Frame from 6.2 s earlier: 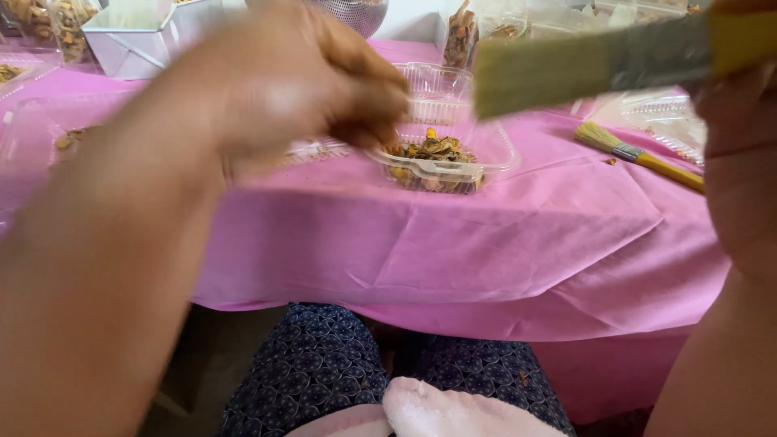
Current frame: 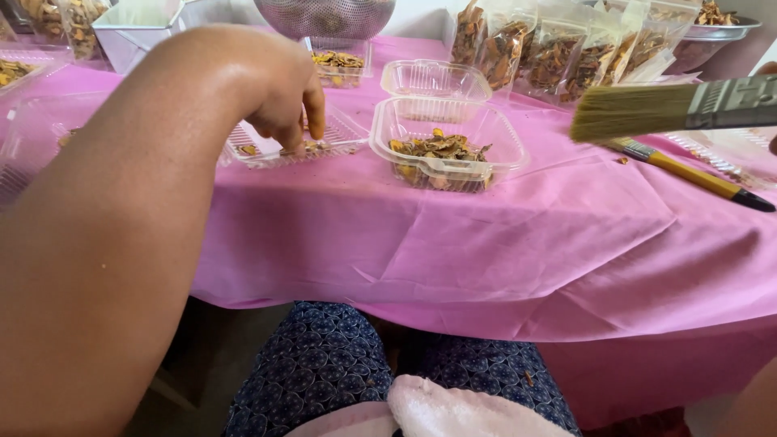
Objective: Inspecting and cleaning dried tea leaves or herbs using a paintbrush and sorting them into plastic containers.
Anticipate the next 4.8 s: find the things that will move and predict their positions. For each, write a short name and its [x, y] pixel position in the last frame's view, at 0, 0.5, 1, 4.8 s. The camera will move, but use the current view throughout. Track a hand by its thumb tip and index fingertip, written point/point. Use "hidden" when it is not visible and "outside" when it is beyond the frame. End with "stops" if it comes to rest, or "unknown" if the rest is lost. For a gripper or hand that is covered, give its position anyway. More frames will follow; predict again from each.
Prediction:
brown dried herb pieces: [311, 148] [305, 129] [472, 274] hidden
left hand: [287, 150]/[310, 143] [284, 132]/[303, 136] [452, 270]/[478, 249] [271, 150]/[306, 129]

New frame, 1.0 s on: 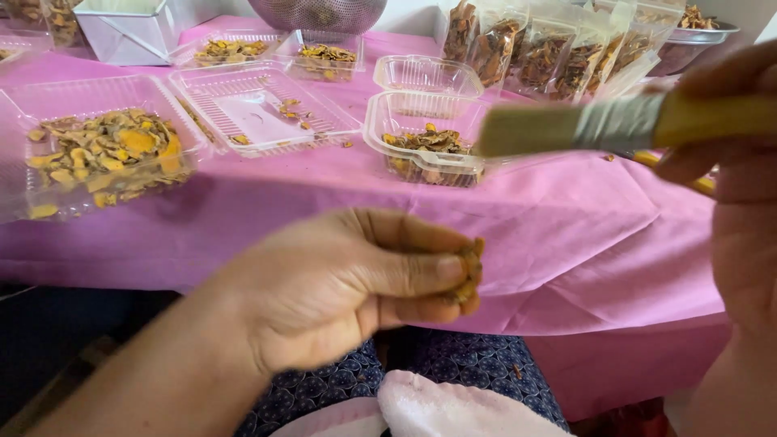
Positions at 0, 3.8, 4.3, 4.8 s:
wide paintbrush with yellow handle: [631, 124] hidden hidden [668, 135]
small orange dried herb slice: hidden [278, 131] [286, 136] [300, 125]
left hand: [449, 270]/[474, 248] [262, 146]/[298, 125] [268, 145]/[291, 135] [247, 118]/[263, 145]

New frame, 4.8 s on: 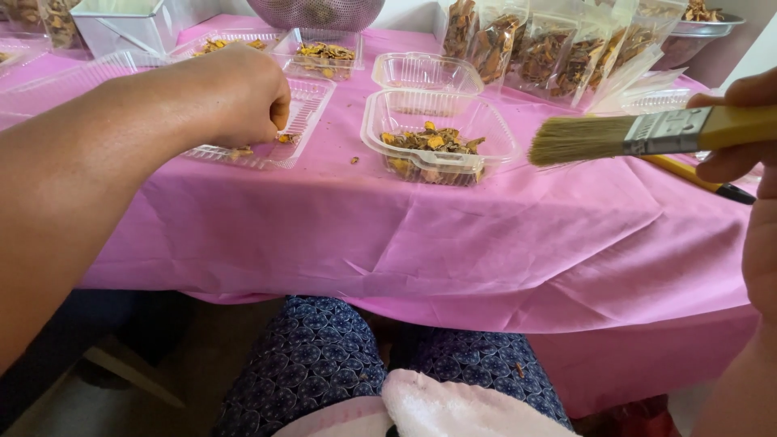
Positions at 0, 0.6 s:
wide paintbrush with yellow handle: [670, 131] [738, 130]
small orange dried herb slice: [299, 125] [328, 102]
left hand: [246, 119]/[262, 146] [300, 147]/[329, 134]
right hand: outside/[721, 104] outside/[754, 97]

